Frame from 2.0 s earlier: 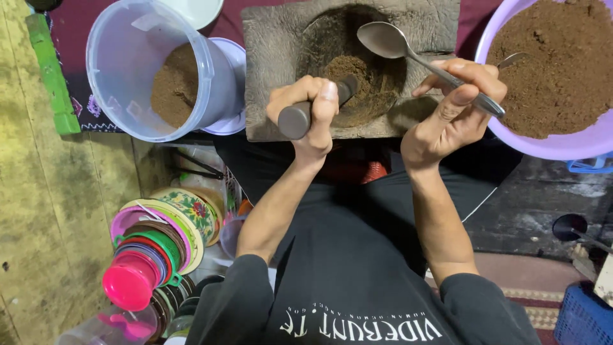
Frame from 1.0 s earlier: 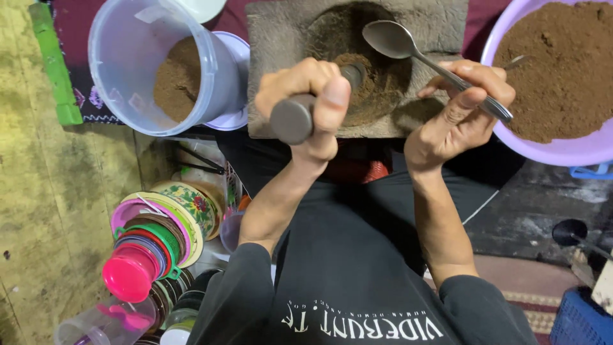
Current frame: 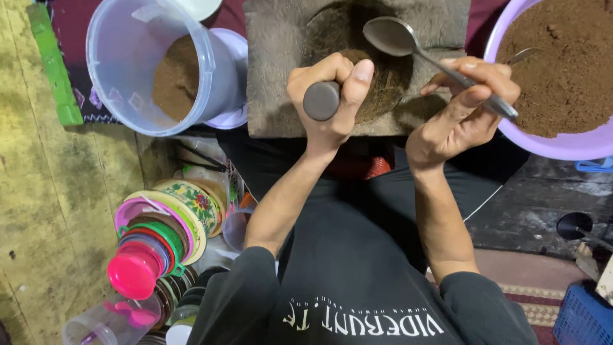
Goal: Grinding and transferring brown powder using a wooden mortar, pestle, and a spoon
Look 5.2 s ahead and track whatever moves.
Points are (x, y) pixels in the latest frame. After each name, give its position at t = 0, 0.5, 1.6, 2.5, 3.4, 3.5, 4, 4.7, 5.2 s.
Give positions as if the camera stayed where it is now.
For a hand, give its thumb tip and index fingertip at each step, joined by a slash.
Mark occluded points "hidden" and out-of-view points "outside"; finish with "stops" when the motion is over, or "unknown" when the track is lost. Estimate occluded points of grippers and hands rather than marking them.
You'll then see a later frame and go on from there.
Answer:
dark gray cylindrical pestle: (329, 93) (326, 105) (328, 102) (310, 109) (327, 87) (333, 92) (315, 89) (304, 102) (307, 89)
metal spoon: (437, 63) (435, 68) (435, 67) (427, 67) (429, 63) (426, 65) (429, 70) (423, 73) (422, 69)
left hand: (364, 67)/(339, 105) (356, 76)/(333, 115) (338, 73)/(344, 100) (328, 80)/(326, 121) (367, 82)/(330, 115) (371, 77)/(338, 115) (360, 71)/(326, 108) (316, 64)/(317, 110) (319, 62)/(315, 102)
right hand: (485, 98)/(466, 74) (479, 95)/(461, 72) (481, 96)/(458, 69) (471, 95)/(446, 73) (468, 89)/(442, 69) (470, 88)/(442, 67) (474, 92)/(445, 71) (469, 93)/(443, 74) (466, 91)/(443, 72)

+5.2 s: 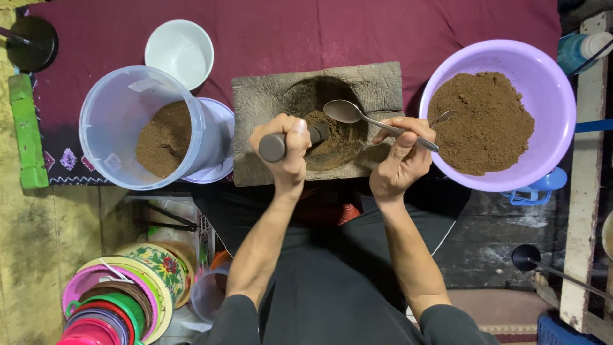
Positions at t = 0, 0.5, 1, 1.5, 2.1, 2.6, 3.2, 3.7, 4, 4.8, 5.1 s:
dark gray cylindrical pestle: (292, 141) (304, 139) (296, 129) (296, 143) (313, 150) (301, 146) (308, 134) (288, 148) (302, 149) (306, 152) (298, 155)
left hand: (301, 120)/(299, 150) (330, 117)/(312, 152) (318, 107)/(305, 143) (315, 120)/(303, 152) (326, 120)/(326, 148) (304, 116)/(310, 152) (313, 108)/(321, 137) (289, 121)/(298, 159) (307, 126)/(312, 158) (330, 126)/(318, 160) (319, 131)/(308, 165)

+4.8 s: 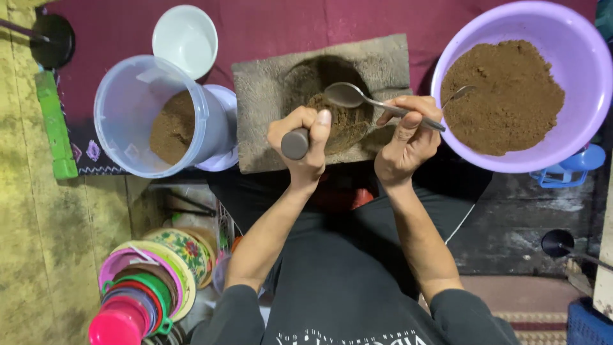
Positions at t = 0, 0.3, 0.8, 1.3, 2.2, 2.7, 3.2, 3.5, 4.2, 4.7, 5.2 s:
dark gray cylindrical pestle: (302, 134) (291, 137) (300, 131) (303, 135) (304, 137) (306, 120) (291, 129) (311, 114) (298, 118) (292, 114) (299, 120)
left hand: (326, 106)/(315, 142) (312, 111)/(303, 147) (309, 108)/(309, 141) (309, 105)/(315, 140) (310, 108)/(315, 141) (328, 101)/(318, 134) (308, 102)/(299, 141) (323, 80)/(317, 119) (308, 86)/(310, 120) (309, 77)/(310, 117) (313, 94)/(311, 127)

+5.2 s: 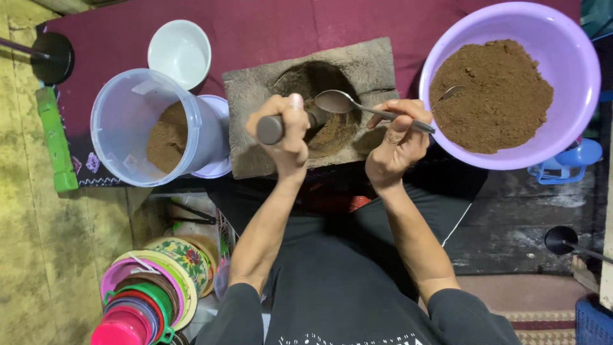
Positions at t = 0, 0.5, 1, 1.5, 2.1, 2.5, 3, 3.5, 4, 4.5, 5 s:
dark gray cylindrical pestle: (287, 125) (310, 138) (299, 130) (282, 127) (297, 135) (288, 126) (293, 131) (297, 137) (281, 124) (272, 123) (289, 135)
left hand: (300, 98)/(300, 130) (332, 118)/(323, 150) (309, 104)/(309, 139) (292, 112)/(293, 140) (324, 116)/(309, 148) (316, 110)/(296, 145) (322, 115)/(303, 142) (316, 122)/(303, 148) (295, 100)/(288, 136) (287, 103)/(282, 140) (298, 101)/(299, 138)

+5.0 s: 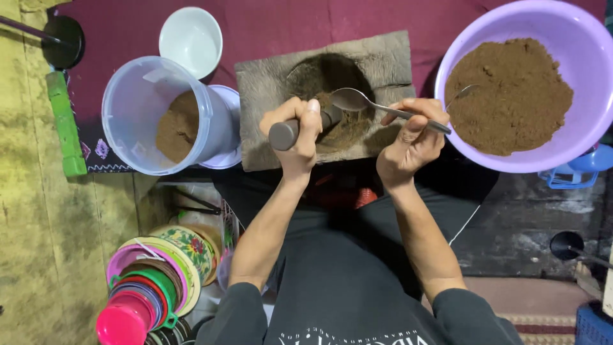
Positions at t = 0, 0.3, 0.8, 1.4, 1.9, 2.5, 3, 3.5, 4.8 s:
dark gray cylindrical pestle: (303, 127) (285, 125) (312, 131) (311, 124) (301, 142) (305, 137) (313, 125) (308, 137) (312, 124)
left hand: (313, 91)/(312, 130) (297, 99)/(294, 139) (335, 114)/(318, 147) (336, 104)/(327, 130) (329, 138)/(309, 159) (319, 118)/(316, 142) (321, 99)/(324, 137) (334, 122)/(316, 153) (332, 103)/(316, 136)

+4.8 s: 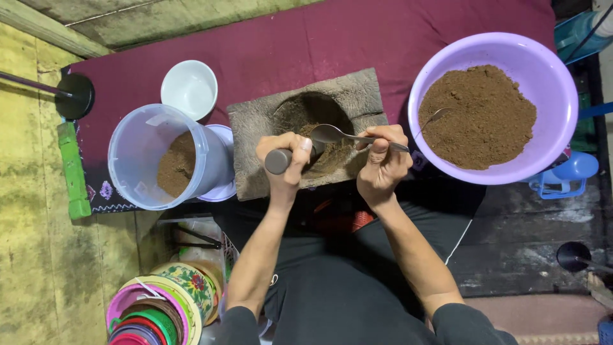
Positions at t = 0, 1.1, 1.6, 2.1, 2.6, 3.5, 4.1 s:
left hand: (309, 135)/(298, 165) (296, 126)/(299, 155) (290, 132)/(289, 164) (309, 125)/(306, 157) (285, 126)/(294, 154) (300, 123)/(296, 153) (293, 134)/(299, 161)

